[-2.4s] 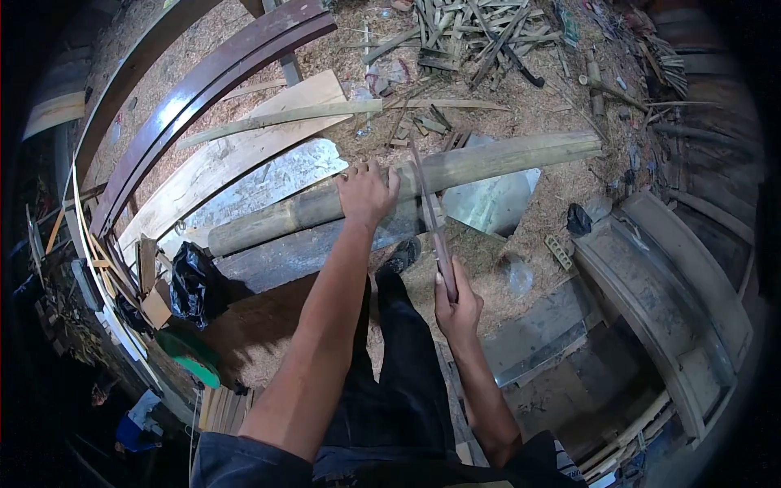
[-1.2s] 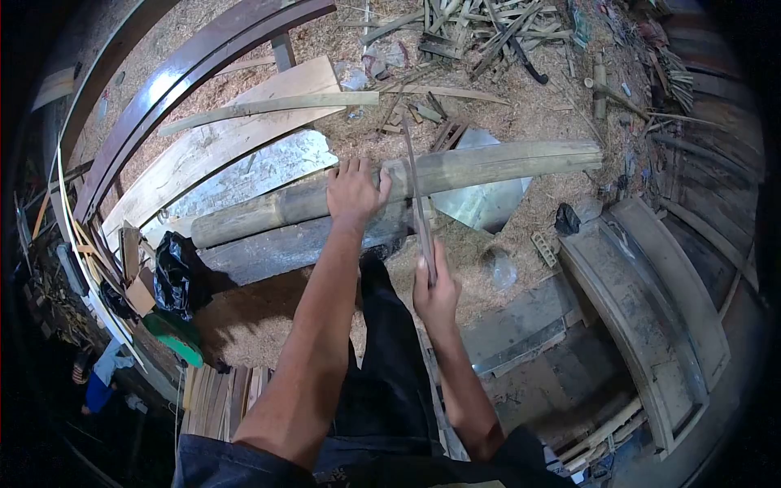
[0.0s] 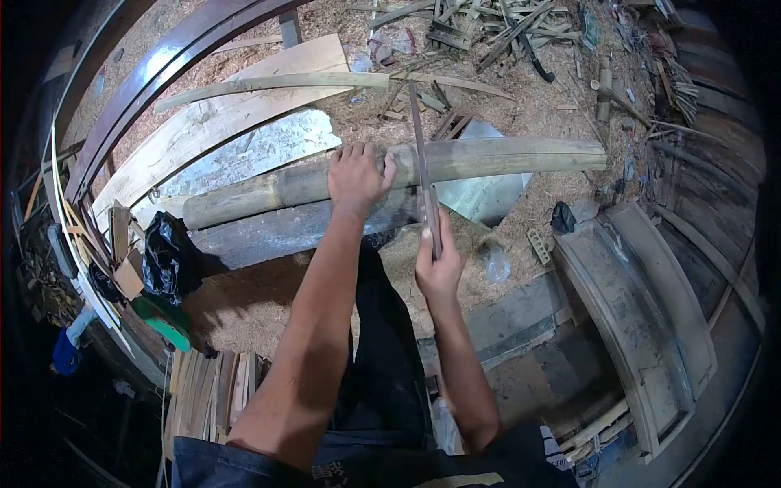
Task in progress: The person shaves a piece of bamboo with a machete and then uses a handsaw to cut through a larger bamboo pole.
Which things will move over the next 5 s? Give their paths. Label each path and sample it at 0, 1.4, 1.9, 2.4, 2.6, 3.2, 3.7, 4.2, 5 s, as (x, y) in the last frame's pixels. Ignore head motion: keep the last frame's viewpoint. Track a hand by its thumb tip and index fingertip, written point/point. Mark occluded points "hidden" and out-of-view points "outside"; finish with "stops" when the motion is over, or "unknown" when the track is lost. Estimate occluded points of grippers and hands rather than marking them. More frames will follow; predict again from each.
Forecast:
handsaw with wooden handle: (426, 181) (423, 171) (425, 192) (428, 213) (429, 209) (426, 180) (427, 196) (430, 210) (423, 179)
right hand: (427, 239)/(444, 213) (423, 224)/(440, 199) (424, 246)/(442, 221) (429, 273)/(443, 248) (431, 263)/(445, 240) (425, 234)/(437, 215) (430, 251)/(443, 225) (432, 259)/(444, 236) (426, 231)/(439, 208)

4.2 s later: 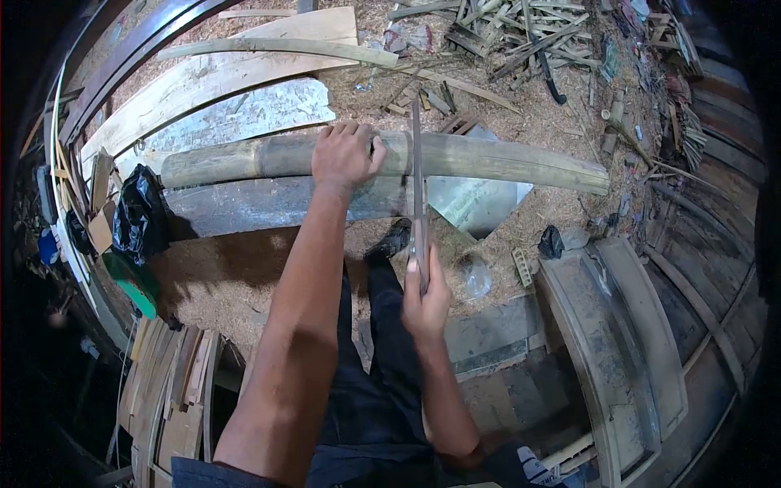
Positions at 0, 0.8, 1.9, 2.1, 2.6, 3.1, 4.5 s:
handsaw with wooden handle: (419, 201) (416, 166) (413, 210) (417, 159) (418, 171) (414, 207) (414, 215)
right hand: (411, 256)/(429, 233) (410, 223)/(429, 201) (405, 271)/(425, 246) (410, 213)/(428, 190) (410, 229)/(426, 206) (406, 267)/(429, 241) (406, 268)/(426, 241)

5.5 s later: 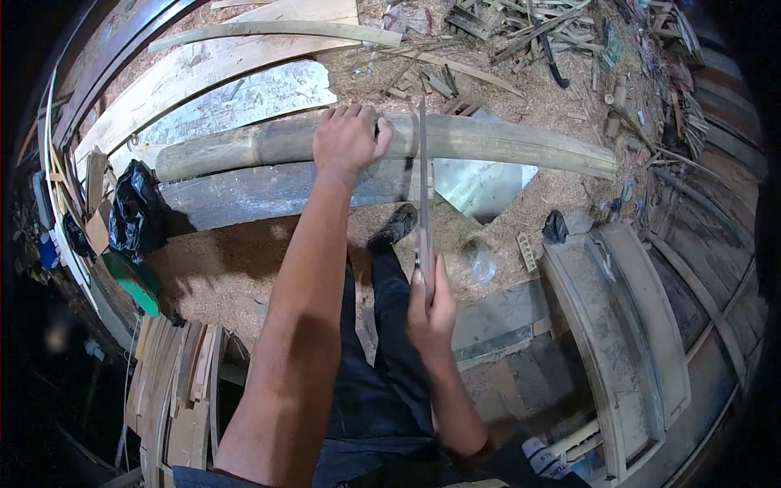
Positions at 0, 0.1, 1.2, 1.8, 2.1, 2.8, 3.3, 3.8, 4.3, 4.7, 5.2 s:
handsaw with wooden handle: (425, 210) (425, 188) (428, 174) (427, 142) (428, 220) (428, 221) (425, 187) (426, 123) (427, 176) (428, 132) (429, 138)
right hand: (418, 274)/(434, 248) (420, 245)/(439, 217) (423, 236)/(436, 212) (421, 182)/(434, 160) (425, 282)/(433, 258) (426, 281)/(441, 255) (417, 256)/(435, 226) (421, 168)/(428, 154) (425, 241)/(439, 213) (407, 198)/(445, 156) (423, 194)/(417, 207)

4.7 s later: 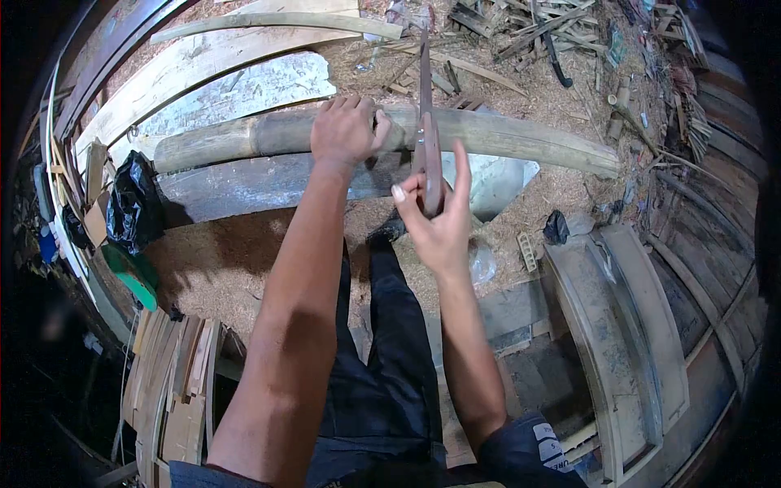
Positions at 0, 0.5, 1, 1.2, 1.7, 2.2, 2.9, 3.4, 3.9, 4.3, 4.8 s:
handsaw with wooden handle: (427, 122) (428, 130) (429, 185) (425, 117) (428, 186) (426, 151) (428, 138) (426, 141) (425, 156) (423, 201) (424, 198)
right hand: (405, 189)/(445, 147) (421, 186)/(415, 200) (431, 253)/(420, 271) (425, 168)/(416, 187) (429, 257)/(419, 270) (423, 224)/(420, 222) (435, 211)/(423, 230) (424, 218)/(414, 230) (421, 238)/(410, 250) (419, 282)/(411, 294) (418, 286)/(413, 298)

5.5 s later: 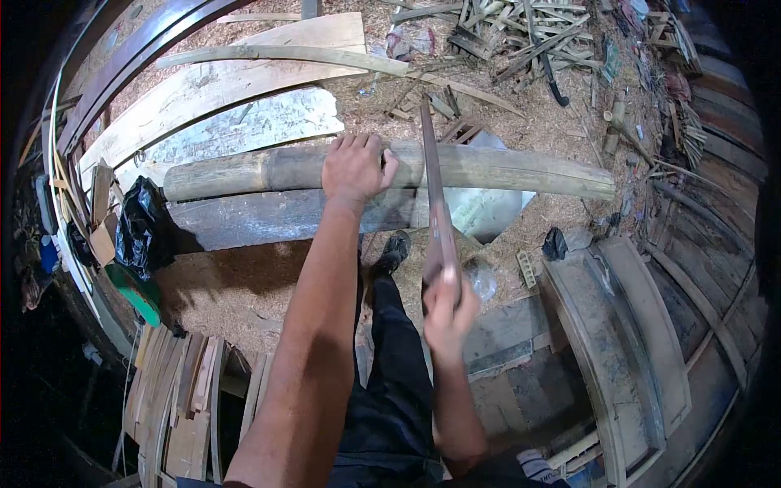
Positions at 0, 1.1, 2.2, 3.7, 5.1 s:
handsaw with wooden handle: (437, 201) (435, 157) (432, 129) (438, 139) (429, 129)
right hand: (445, 273)/(430, 289) (444, 213)/(432, 237) (441, 157)/(434, 185) (468, 155)/(452, 204) (460, 135)/(442, 180)

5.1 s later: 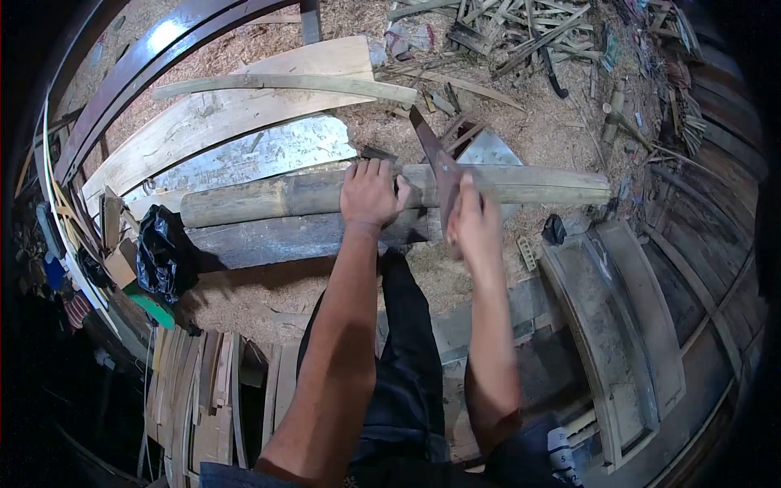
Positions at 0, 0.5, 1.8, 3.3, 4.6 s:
handsaw with wooden handle: (441, 168) (440, 167) (505, 212) (433, 282) (432, 259)
large bamboo pole: (398, 187) (403, 187) (407, 189) (403, 231) (408, 243)
left hand: (399, 180)/(387, 168) (398, 178)/(387, 167) (397, 181)/(387, 168) (413, 245)/(393, 215) (414, 257)/(400, 227)
right hand: (469, 176)/(452, 215) (456, 199)/(445, 222) (508, 267)/(482, 273) (421, 316)/(417, 307) (423, 293)/(413, 286)

